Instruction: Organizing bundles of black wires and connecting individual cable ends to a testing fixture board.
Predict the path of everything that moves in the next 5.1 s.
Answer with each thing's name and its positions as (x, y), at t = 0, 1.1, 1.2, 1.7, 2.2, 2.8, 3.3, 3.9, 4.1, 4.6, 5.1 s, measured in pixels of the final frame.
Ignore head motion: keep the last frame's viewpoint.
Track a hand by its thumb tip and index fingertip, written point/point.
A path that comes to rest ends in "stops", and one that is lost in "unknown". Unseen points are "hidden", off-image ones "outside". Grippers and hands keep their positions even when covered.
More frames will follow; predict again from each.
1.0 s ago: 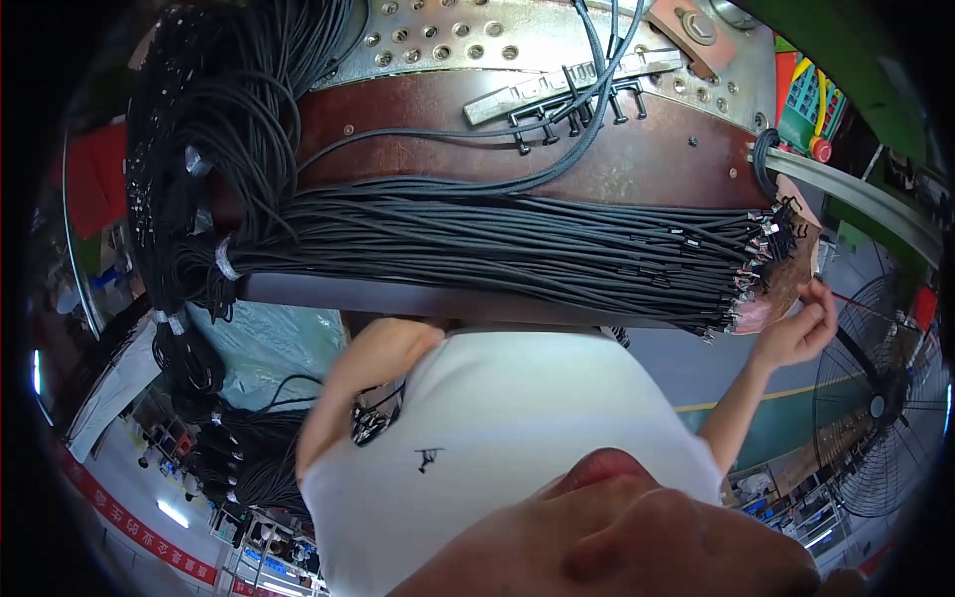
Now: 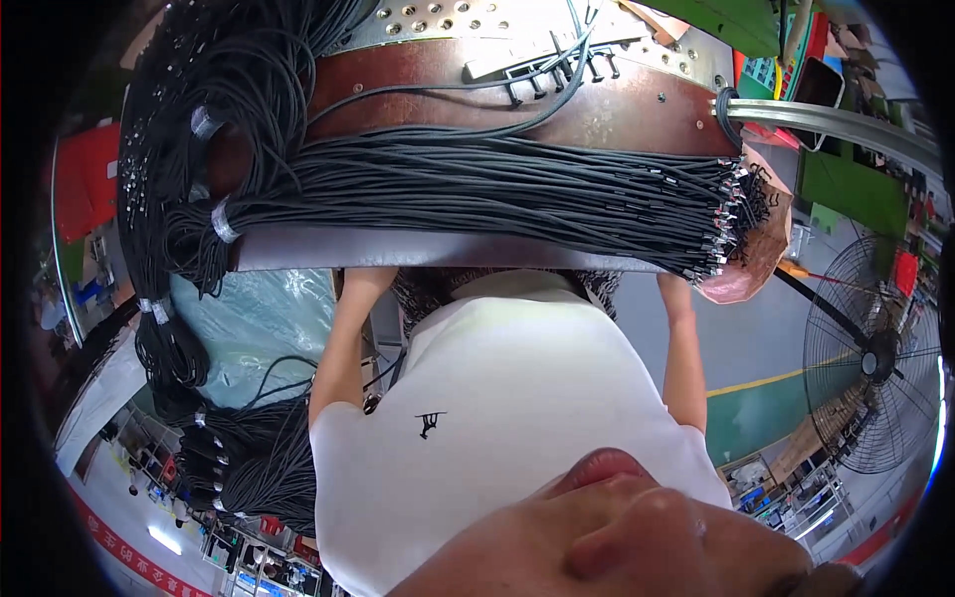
silver slotted fixture bar: (552, 51) (552, 51) (552, 51) (581, 78) (603, 127) (575, 139) (564, 139) (579, 135) (584, 142) (601, 136) (615, 139)
small bunch of black cables with metal plugs: hidden hidden hidden (613, 209) (585, 184) (554, 172) (543, 179) (568, 211) (587, 228) (610, 224) (640, 221)
left hand: (403, 241)/(399, 226) (515, 143)/(520, 123) (517, 151)/(524, 133) (713, 233)/(682, 244) (611, 199)/(613, 195) (560, 184)/(582, 190) (541, 190)/(573, 217) (570, 179)/(601, 216) (601, 183)/(622, 216) (568, 133)/(616, 157) (638, 237)/(601, 252)
right hand: (668, 259)/(668, 238) (751, 149)/(759, 130) (661, 101)/(665, 79) (619, 88)/(623, 62) (640, 166)/(623, 157) (603, 145)/(601, 126) (588, 142)/(587, 133) (608, 151)/(595, 130) (608, 141)/(604, 121) (643, 152)/(633, 132) (661, 144)/(663, 132)

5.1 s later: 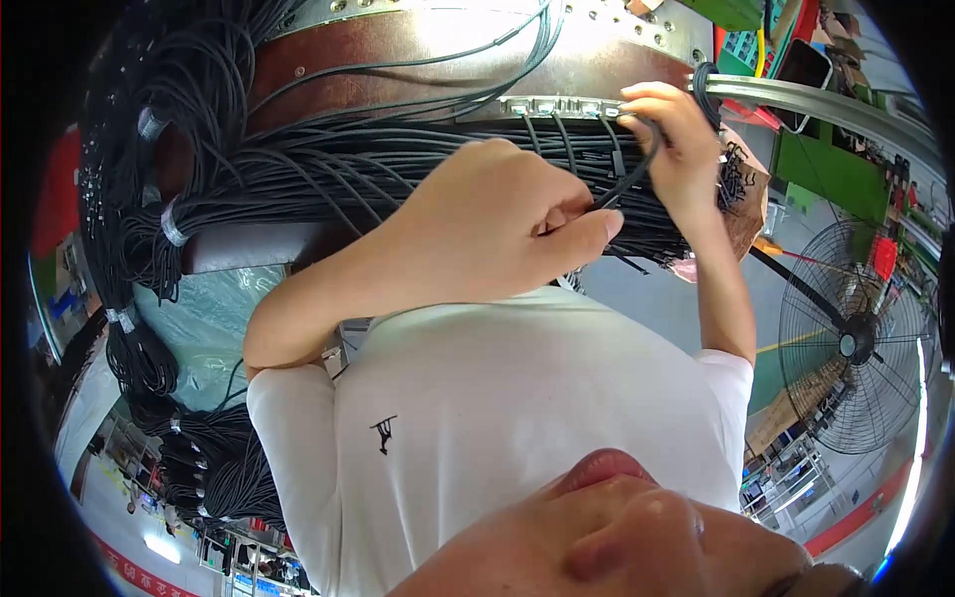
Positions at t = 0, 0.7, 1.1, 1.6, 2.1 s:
small bunch of black cables with metal plugs: (604, 197) (568, 218) stops
few loose black cables: (534, 57) (534, 57) (532, 32) (495, 80) (104, 149)
left hand: (600, 217)/(558, 235) outside outside (545, 21)/(576, 50) (87, 136)/(89, 158)
right hand: (627, 113)/(628, 99) (627, 123)/(618, 111) outside outside (571, 76)/(568, 38)

